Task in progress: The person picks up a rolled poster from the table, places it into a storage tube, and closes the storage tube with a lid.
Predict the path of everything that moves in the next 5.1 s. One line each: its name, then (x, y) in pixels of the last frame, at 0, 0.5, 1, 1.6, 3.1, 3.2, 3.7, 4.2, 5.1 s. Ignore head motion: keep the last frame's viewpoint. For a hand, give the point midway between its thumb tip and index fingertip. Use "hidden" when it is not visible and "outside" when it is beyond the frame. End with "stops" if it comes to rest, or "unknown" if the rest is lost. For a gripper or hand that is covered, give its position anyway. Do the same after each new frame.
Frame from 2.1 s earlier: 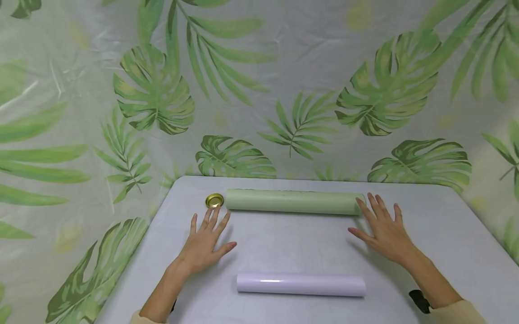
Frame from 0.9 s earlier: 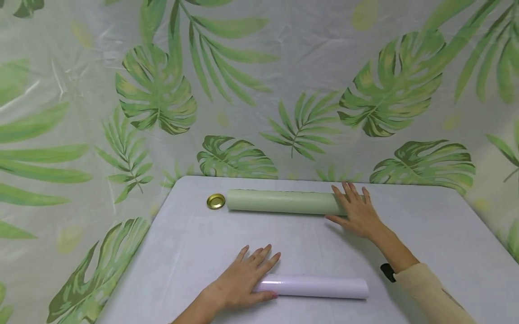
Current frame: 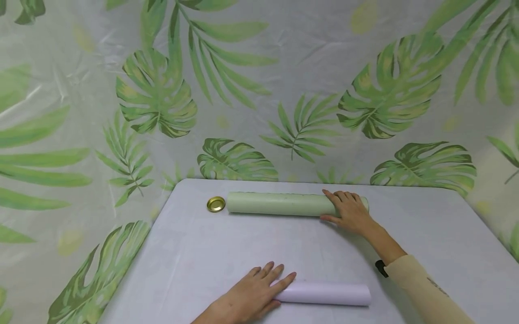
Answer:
rolled white poster: (306, 293) (304, 293) (289, 279) (258, 252) (233, 226) (233, 226) (237, 230) (239, 231) (240, 236)
light green storage tube: (298, 204) (298, 205) (312, 203) (360, 204) (376, 223) (374, 224) (369, 224) (361, 226) (348, 232)
left hand: (291, 286) (291, 287) (275, 276) (246, 255) (220, 231) (221, 231) (222, 234) (222, 234) (229, 236)
right hand: (325, 203) (325, 204) (340, 205) (388, 209) (406, 226) (405, 227) (398, 227) (389, 229) (380, 231)

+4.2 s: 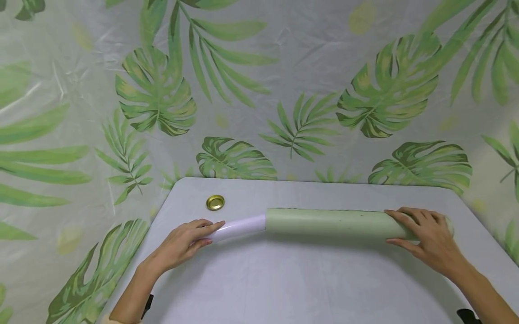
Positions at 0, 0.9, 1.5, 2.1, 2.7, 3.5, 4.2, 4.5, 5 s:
rolled white poster: (239, 229) (240, 234) (239, 235) (237, 236) (235, 235) (228, 230) stops
light green storage tube: (359, 224) (347, 230) (337, 232) (334, 234) (334, 234) (335, 231) (337, 230) (337, 231) (334, 233)
left hand: (222, 232) (229, 234) (237, 234) (239, 234) (237, 235) (226, 221) (206, 220) (208, 221) (212, 221)
right hand: (387, 226) (379, 229) (371, 230) (367, 234) (369, 235) (371, 232) (372, 232) (372, 233) (368, 235)

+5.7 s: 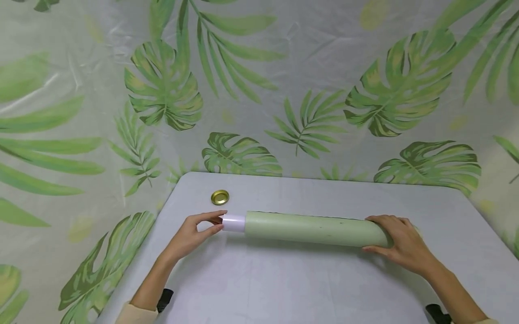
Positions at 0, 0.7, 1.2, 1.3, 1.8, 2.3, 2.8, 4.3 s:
light green storage tube: (332, 231) (325, 232) (322, 232) (322, 232) (321, 233) (328, 232) (335, 234) (336, 231)
left hand: (229, 219) (238, 223) (239, 224) (239, 225) (241, 228) (220, 211) (213, 202) (231, 194)

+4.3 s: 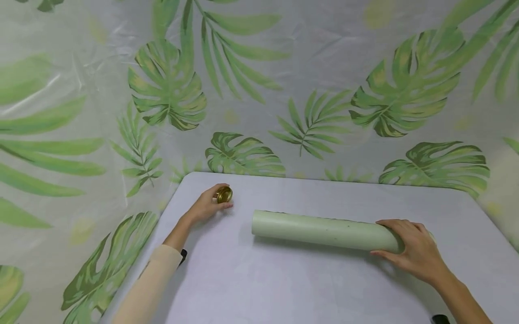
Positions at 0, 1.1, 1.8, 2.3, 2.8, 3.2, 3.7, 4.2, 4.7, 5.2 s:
light green storage tube: (341, 233) (333, 228) (334, 228) (334, 227) (333, 227) (331, 227) (332, 228) (332, 227) (333, 228) (322, 220)
round gold lid: (224, 195) (244, 212) (244, 213) (245, 213) (244, 213) (243, 213) (245, 214) (244, 212) (245, 215) (240, 211)
left hand: (234, 194) (252, 213) (251, 209) (253, 208) (253, 211) (251, 211) (252, 210) (253, 207) (254, 211) (251, 207)
right hand: (375, 238) (371, 233) (372, 234) (371, 232) (368, 232) (366, 232) (367, 232) (367, 232) (365, 233) (353, 222)

